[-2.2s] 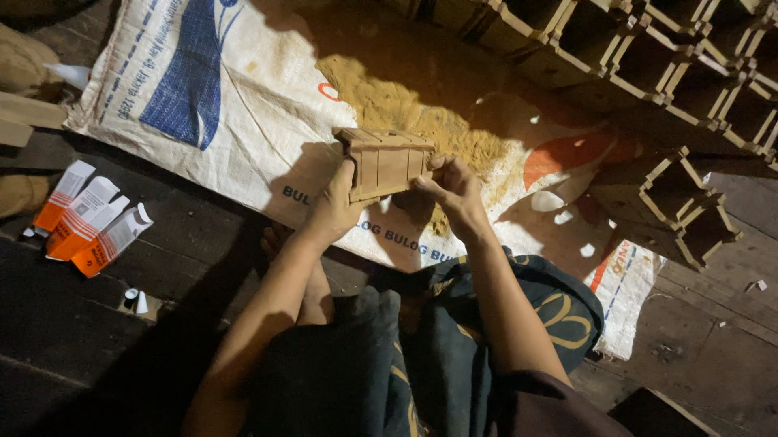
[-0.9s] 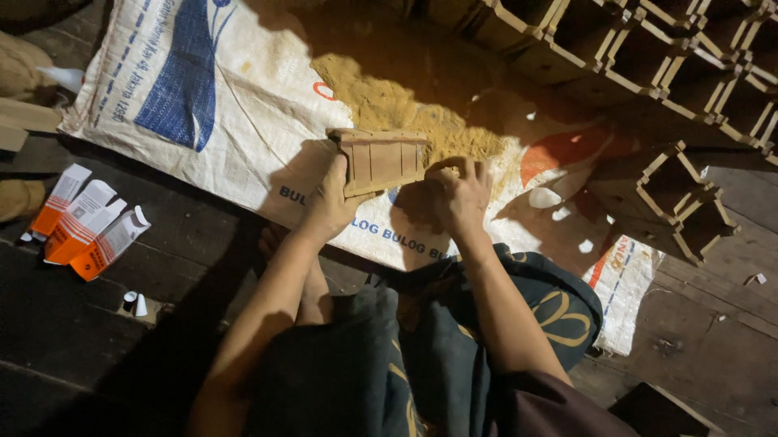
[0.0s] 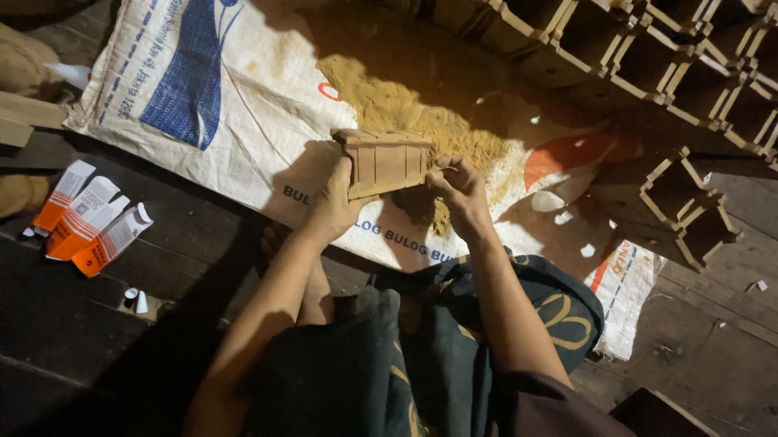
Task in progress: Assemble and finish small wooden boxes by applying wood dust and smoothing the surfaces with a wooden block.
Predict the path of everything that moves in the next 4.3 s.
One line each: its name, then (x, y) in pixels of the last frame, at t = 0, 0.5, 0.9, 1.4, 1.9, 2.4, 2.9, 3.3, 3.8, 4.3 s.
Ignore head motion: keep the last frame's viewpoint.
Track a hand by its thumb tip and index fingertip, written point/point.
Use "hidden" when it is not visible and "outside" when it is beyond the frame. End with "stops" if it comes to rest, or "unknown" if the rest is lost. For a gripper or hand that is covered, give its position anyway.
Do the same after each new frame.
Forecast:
small white glue bottle: (547, 202) (547, 202) (547, 202) (547, 202) (547, 202) (547, 202) (547, 202) (547, 202) (527, 183) (410, 219)
left hand: (387, 199)/(365, 177) (380, 194)/(360, 174) (390, 192)/(369, 165) (388, 194)/(369, 165) (384, 190)/(369, 159) (367, 186)/(366, 153) (365, 194)/(359, 149) (383, 189)/(356, 146) (390, 190)/(369, 158) (373, 195)/(359, 146)
right hand: (429, 172)/(440, 161) (465, 188)/(454, 185) (395, 198)/(392, 187) (441, 186)/(444, 177) (419, 171)/(419, 183) (374, 211)/(372, 182) (364, 224)/(357, 203) (552, 205)/(571, 201) (517, 182)/(524, 166) (397, 215)/(403, 199)

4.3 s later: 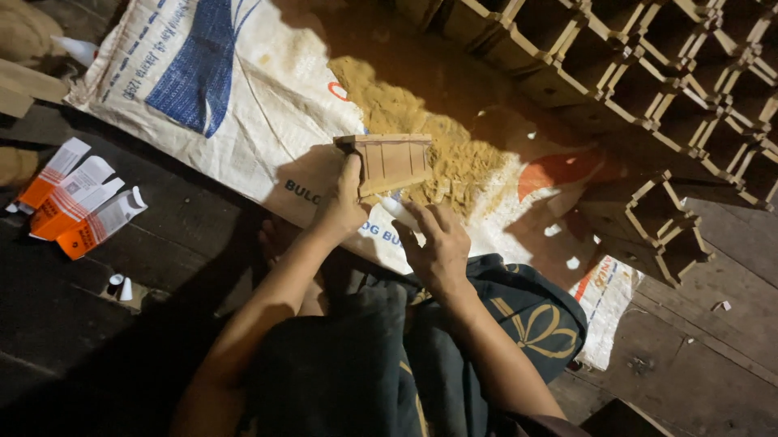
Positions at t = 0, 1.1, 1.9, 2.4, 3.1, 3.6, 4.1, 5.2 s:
small white glue bottle: (413, 226) (385, 217) (385, 217) (385, 216) (397, 214) (405, 213) (412, 212) (428, 208)
left hand: (372, 201)/(362, 152) (360, 199)/(370, 167) (359, 200)/(368, 171) (360, 199)/(370, 171) (370, 193)/(369, 168) (380, 192)/(375, 170) (383, 198)/(370, 173) (384, 204)/(365, 178)
right hand: (396, 222)/(404, 207) (396, 221)/(392, 213) (394, 221)/(389, 217) (389, 224)/(387, 218) (401, 220)/(401, 216) (413, 218)/(407, 212) (422, 218)/(417, 212) (435, 212)/(432, 208)

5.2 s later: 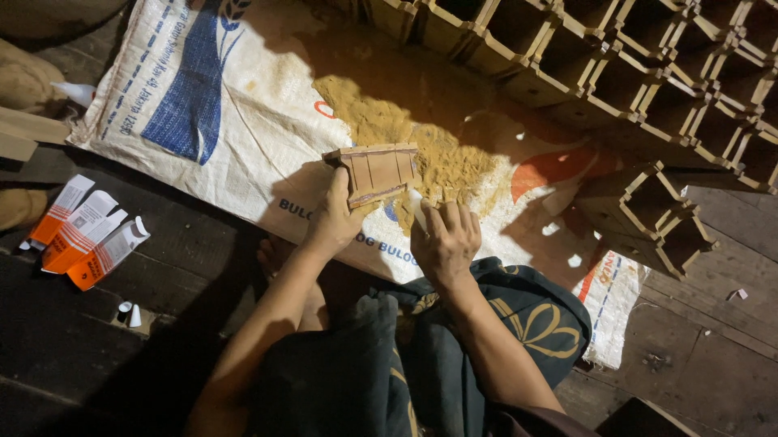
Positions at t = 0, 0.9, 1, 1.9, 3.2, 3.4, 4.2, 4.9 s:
small slatted wooden box: (377, 172) (378, 171) (378, 169) (347, 151) (356, 190) (369, 198) (381, 210) (373, 203)
small white glue bottle: (418, 208) (448, 198) (468, 196) (533, 202) stops
left hand: (378, 208)/(357, 184) (381, 204)/(358, 173) (378, 199)/(357, 167) (310, 130)/(309, 133) (351, 214)/(334, 194) (370, 218)/(347, 198) (380, 230)/(361, 209) (362, 220)/(345, 203)
right hand: (425, 212)/(421, 207) (449, 206)/(453, 197) (461, 201)/(473, 191) (521, 215)/(548, 201) (417, 188)/(423, 185) (439, 200)/(436, 191) (419, 207)/(428, 188) (443, 201)/(445, 197)

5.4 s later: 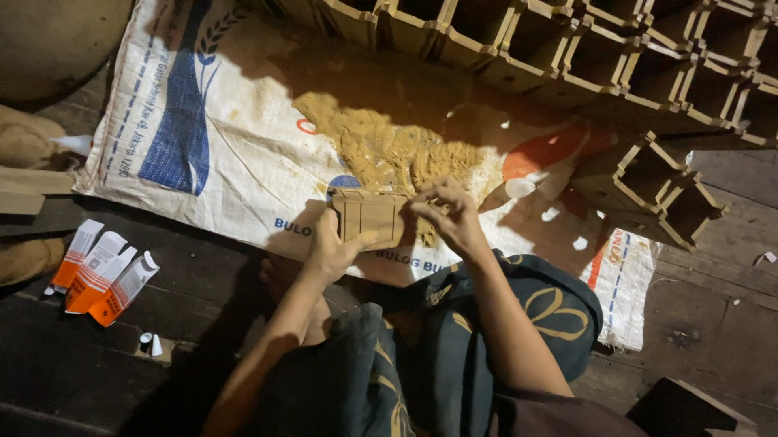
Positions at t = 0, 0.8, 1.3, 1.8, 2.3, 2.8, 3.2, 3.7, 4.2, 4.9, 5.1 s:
small slatted wooden box: (370, 218) (374, 223) (364, 211) (374, 214) (382, 221) (383, 223) (379, 214) (385, 222) (384, 219) (380, 214) (383, 220)
left hand: (364, 237)/(346, 222) (374, 239)/(357, 216) (353, 235)/(336, 214) (384, 236)/(362, 210) (383, 246)/(361, 225) (381, 252)/(361, 222) (368, 243)/(350, 213) (382, 253)/(367, 223) (397, 248)/(374, 218) (379, 236)/(358, 213) (397, 239)/(372, 224)
right hand: (412, 206)/(416, 201) (399, 206)/(410, 191) (444, 210)/(446, 192) (422, 196)/(426, 190) (389, 211)/(407, 191) (410, 189)/(419, 182) (430, 206)/(434, 205) (385, 214)/(394, 209) (424, 187)/(425, 183) (424, 212)/(426, 211) (417, 197)/(420, 200)

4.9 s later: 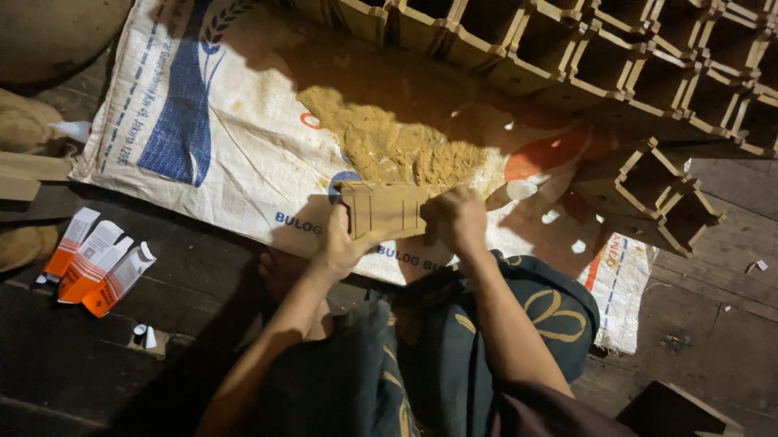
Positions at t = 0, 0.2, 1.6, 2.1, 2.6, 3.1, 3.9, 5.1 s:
small slatted wooden box: (383, 210) (386, 216) (389, 209) (390, 222) (382, 207) (398, 220) (391, 211) (390, 222)
left hand: (382, 232)/(361, 208) (399, 236)/(374, 220) (393, 233)/(371, 208) (378, 250)/(377, 211) (390, 229)/(362, 189) (396, 248)/(383, 222) (392, 234)/(371, 205) (381, 261)/(394, 225)
right hand: (426, 210)/(428, 208) (422, 194)/(425, 198) (447, 185)/(449, 183) (390, 210)/(394, 195) (439, 223)/(438, 213) (422, 198)/(421, 198) (445, 204)/(450, 199) (387, 209)/(400, 188)

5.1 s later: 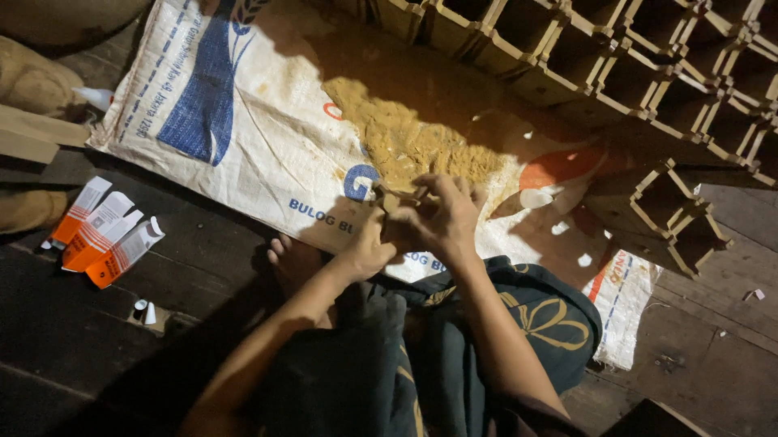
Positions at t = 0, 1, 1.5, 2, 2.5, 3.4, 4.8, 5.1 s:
small slatted wooden box: (404, 221) (403, 224) (394, 205) (397, 213) (400, 217) (401, 221) stops
left hand: (391, 259)/(407, 225) (397, 250)/(400, 215) (394, 228)/(381, 198) (378, 240)/(368, 212) (387, 241)/(376, 209) (390, 241)/(378, 205) (401, 253)/(396, 212) (390, 258)/(396, 217)
right hand: (403, 208)/(419, 187) (422, 195)/(426, 183) (449, 213)/(449, 212) (446, 202)/(452, 199) (440, 200)/(451, 189) (435, 198)/(444, 198) (424, 193)/(434, 180) (410, 201)/(417, 173)

